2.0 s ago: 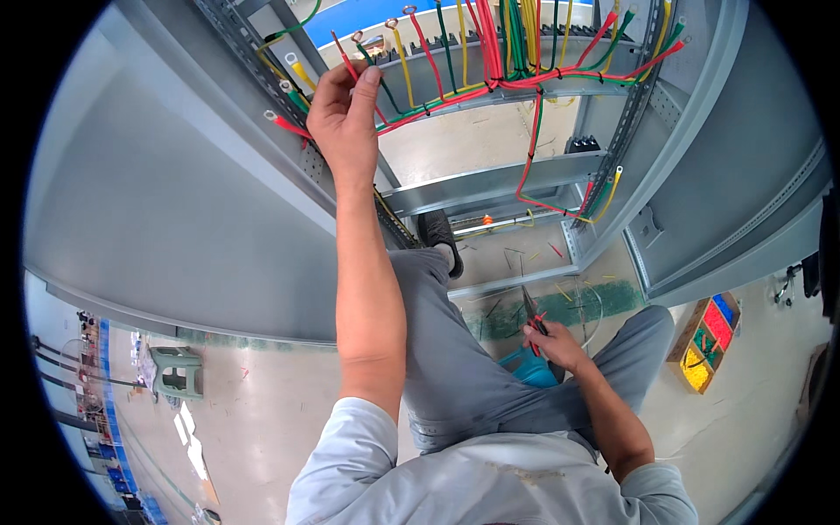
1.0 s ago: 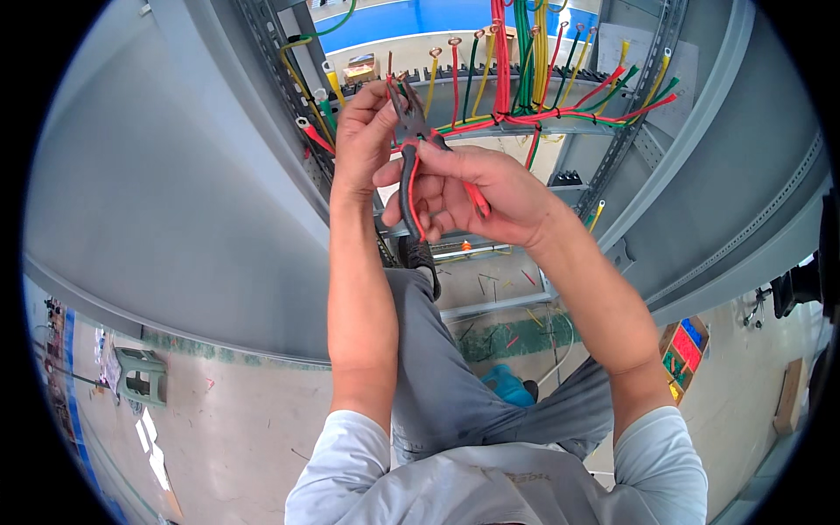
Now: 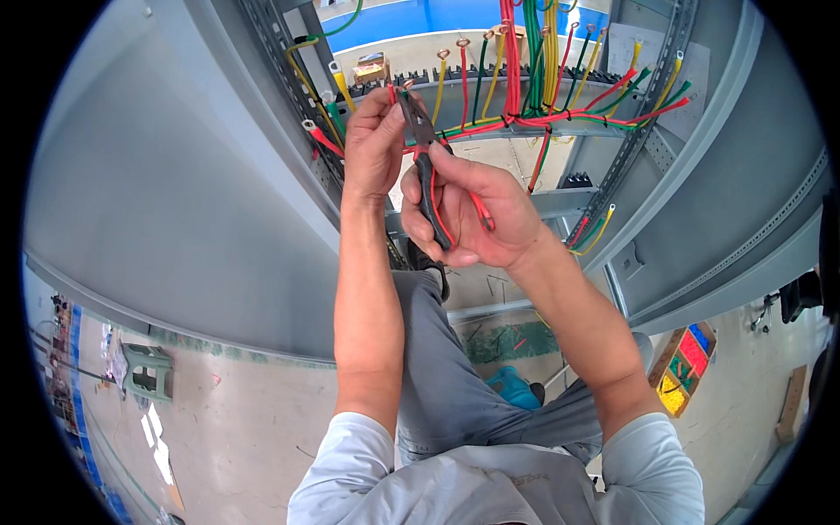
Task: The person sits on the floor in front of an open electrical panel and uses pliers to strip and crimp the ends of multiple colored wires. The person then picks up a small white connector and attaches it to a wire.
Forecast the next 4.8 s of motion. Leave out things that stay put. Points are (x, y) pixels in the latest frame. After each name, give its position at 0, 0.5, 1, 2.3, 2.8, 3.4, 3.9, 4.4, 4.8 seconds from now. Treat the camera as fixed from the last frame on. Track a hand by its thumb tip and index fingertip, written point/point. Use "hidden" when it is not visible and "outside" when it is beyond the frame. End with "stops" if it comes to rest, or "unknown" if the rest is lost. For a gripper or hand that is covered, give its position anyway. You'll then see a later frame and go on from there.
red and black needle-nose pliers: (432, 155) (461, 179) (439, 157) (472, 161) (463, 169) (453, 178) (488, 121) (488, 92) (494, 101)
thin red wire with copper tip: (392, 96) (393, 87) (394, 104) (403, 127) (398, 130) (402, 121) (411, 84) (415, 69) (423, 68)
left hand: (399, 106)/(405, 91) (396, 97)/(399, 80) (396, 106)/(406, 87) (426, 134)/(439, 103) (418, 131)/(434, 110) (406, 127)/(427, 109) (418, 93)/(429, 69) (432, 77)/(434, 48) (433, 79)/(436, 50)
right hand: (446, 143)/(414, 194) (453, 198)/(441, 207) (440, 172)/(417, 198) (472, 187)/(486, 175) (454, 192)/(469, 193) (442, 202)/(445, 231) (513, 145)/(518, 92) (523, 107)/(528, 63) (508, 127)/(518, 111)

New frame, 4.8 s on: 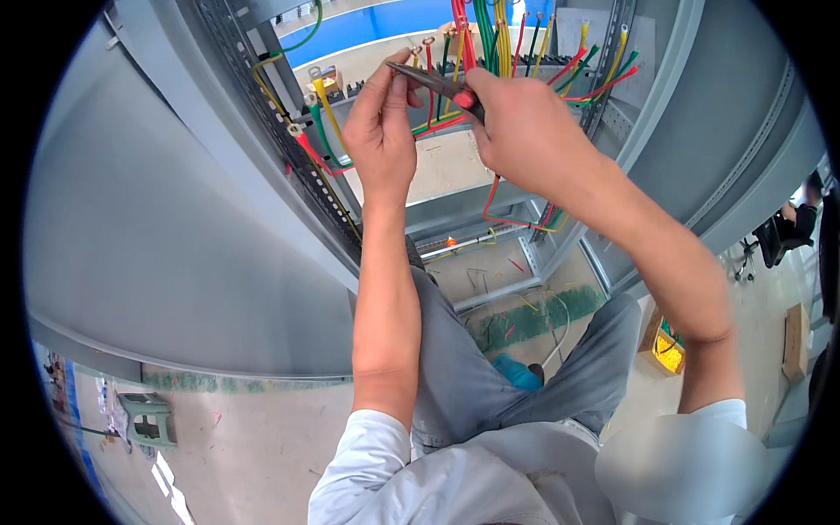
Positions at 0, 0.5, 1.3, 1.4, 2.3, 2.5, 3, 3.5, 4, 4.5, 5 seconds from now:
red and black needle-nose pliers: (459, 94) (413, 162) (434, 111) (433, 108) (431, 118) (470, 232) (514, 357) (510, 354) (512, 354) (521, 342) (533, 340)
thin red wire with copper tip: (391, 71) (377, 106) (378, 80) (382, 78) (368, 71) (350, 73) (362, 96) (366, 104) (353, 95) (377, 107) (377, 107)
left hand: (402, 80)/(401, 53) (383, 113)/(372, 68) (381, 84)/(379, 54) (386, 83)/(385, 54) (366, 81)/(372, 65) (348, 79)/(354, 63) (343, 80)/(351, 68) (376, 113)/(362, 95) (361, 93)/(360, 85) (382, 128)/(362, 123) (413, 88)/(403, 73)
right hand: (475, 117)/(483, 101) (406, 175)/(418, 214) (443, 131)/(462, 125) (445, 125)/(462, 119) (412, 146)/(426, 160) (460, 246)/(463, 261) (506, 359)/(504, 363) (502, 356)/(500, 358) (502, 356)/(502, 360) (514, 345)/(513, 351) (525, 342)/(525, 345)

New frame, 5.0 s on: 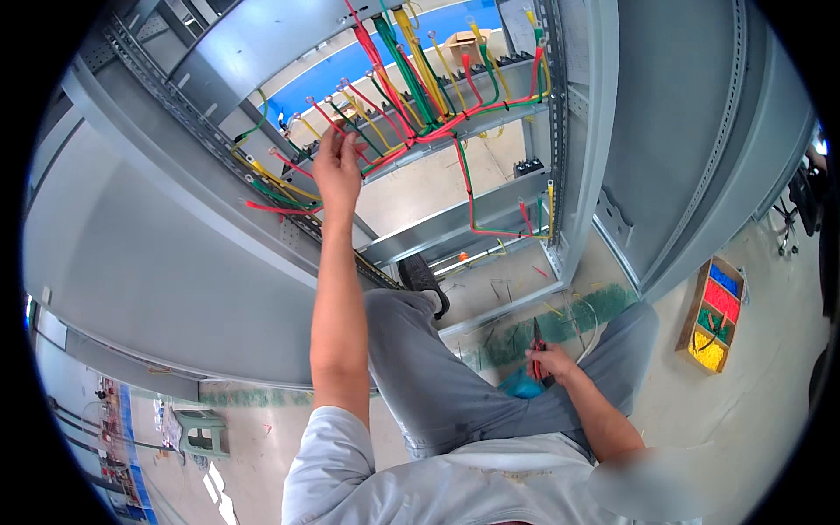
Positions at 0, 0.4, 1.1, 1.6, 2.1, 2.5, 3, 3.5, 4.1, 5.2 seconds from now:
red and black needle-nose pliers: (538, 349) (537, 346) (538, 348) (540, 348) (541, 350) (540, 348) (544, 295) (407, 69) (396, 74) (562, 241)
left hand: (352, 135)/(345, 123) (357, 151)/(343, 140) (379, 110)/(390, 112) (382, 110)/(389, 108) (383, 98)/(370, 78) (383, 104)/(369, 96) (383, 93)/(396, 86) (391, 96)/(404, 91) (392, 95)/(403, 87) (408, 117)/(401, 104)
right hand: (528, 352)/(530, 355) (526, 349)/(528, 354) (528, 351)/(530, 355) (529, 352)/(532, 357) (531, 354)/(533, 359) (529, 352)/(532, 359) (526, 304)/(532, 307) (391, 80)/(399, 76) (383, 85)/(393, 75) (546, 247)/(552, 255)

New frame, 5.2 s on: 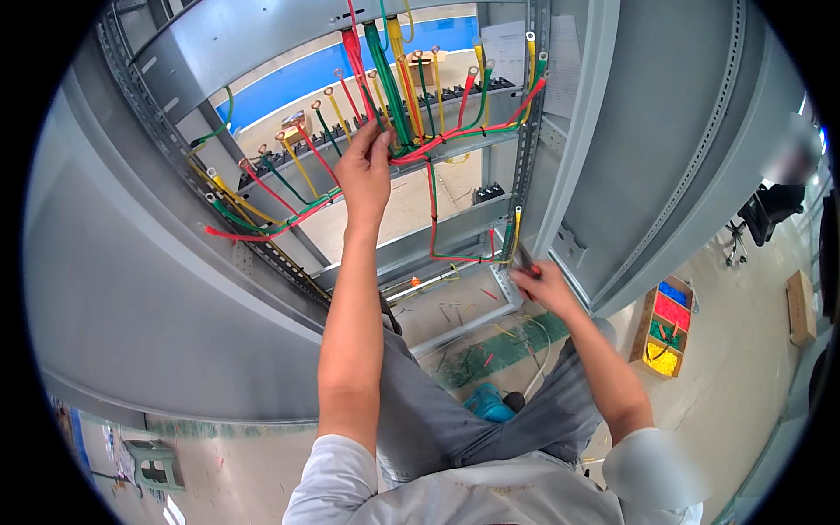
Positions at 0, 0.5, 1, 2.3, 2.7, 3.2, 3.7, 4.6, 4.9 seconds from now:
red and black needle-nose pliers: (530, 268) (565, 330) (559, 329) stops
thin green wire with looped end: (382, 123) (372, 109) (369, 116) (369, 116) (369, 116) (369, 116) (369, 116) hidden hidden
left hand: (386, 135)/(379, 120) (379, 127)/(379, 115) (381, 129)/(378, 117) (351, 177)/(364, 184) (349, 167)/(361, 174) (354, 176)/(368, 186) (281, 164)/(298, 150) (318, 175)/(341, 165) (313, 139)/(331, 131)
right hand: (515, 275)/(519, 282) (556, 327)/(556, 332) (550, 328)/(549, 333) (545, 327)/(546, 334) (546, 329)/(548, 338) (546, 329)/(548, 335) (543, 329)/(546, 333) (539, 333)/(544, 341) (541, 335)/(544, 339)

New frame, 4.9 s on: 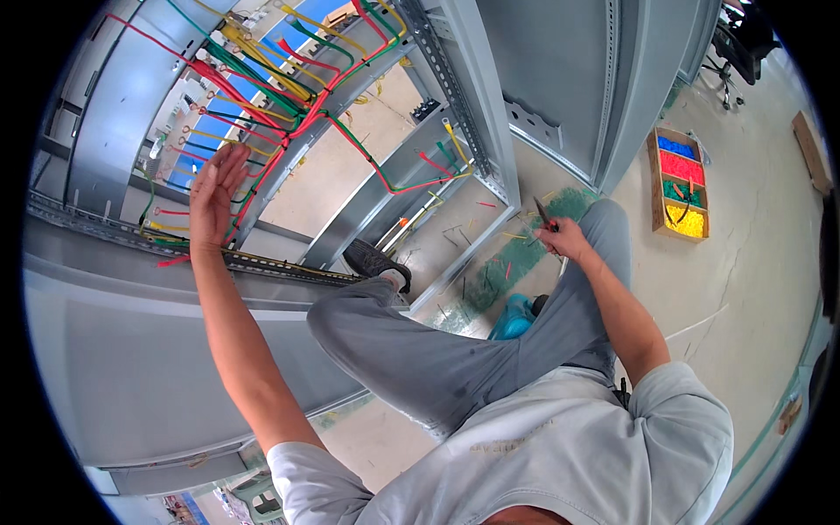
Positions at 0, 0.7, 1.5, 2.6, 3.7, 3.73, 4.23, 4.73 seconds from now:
red and black needle-nose pliers: (549, 224) (551, 225) (528, 222) (565, 192) hidden hidden (618, 203) (649, 233)
left hand: (212, 166)/(231, 145) (370, 157)/(363, 162) (366, 137)/(372, 158) (331, 241)/(363, 247) (504, 219)/(477, 200) (513, 218)/(486, 196) (488, 245)/(464, 218) (474, 228)/(467, 206)
right hand: (537, 232)/(544, 236) (536, 235)/(544, 238) (519, 237)/(529, 237) (569, 199)/(574, 193) (657, 187)/(664, 183) (663, 191)/(669, 186) (624, 209)/(630, 207) (650, 238)/(656, 236)

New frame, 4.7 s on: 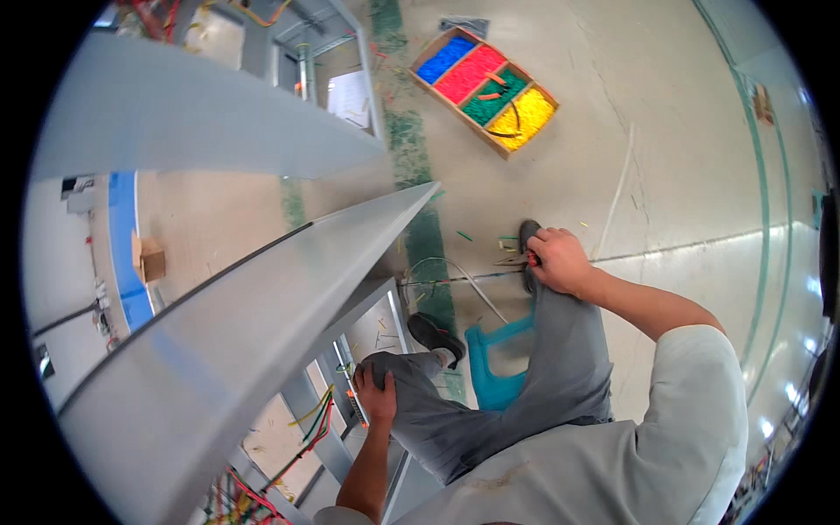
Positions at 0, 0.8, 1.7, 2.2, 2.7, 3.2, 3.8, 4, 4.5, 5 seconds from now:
red and black needle-nose pliers: (529, 259) (565, 246) (569, 160) hidden hidden hidden hidden hidden hidden hidden
thick red wire: hidden hidden (212, 69) (214, 54) (221, 47) (198, 49) (230, 50) (245, 45) (241, 46) (230, 45)
thick green wire: hidden hidden (166, 23) (166, 23) (166, 23) (167, 23) (189, 23) (205, 19) (204, 20) (198, 22)
left hand: (391, 377)/(370, 366) (464, 340)/(433, 313) (293, 46)/(293, 53) (180, 25)/(195, 8) (213, 3)/outside (163, 9)/outside outside outside outside outside
right hand: (534, 263)/(538, 255) (563, 241)/(570, 248) (551, 147)/(570, 156) outside outside outside outside outside outside outside

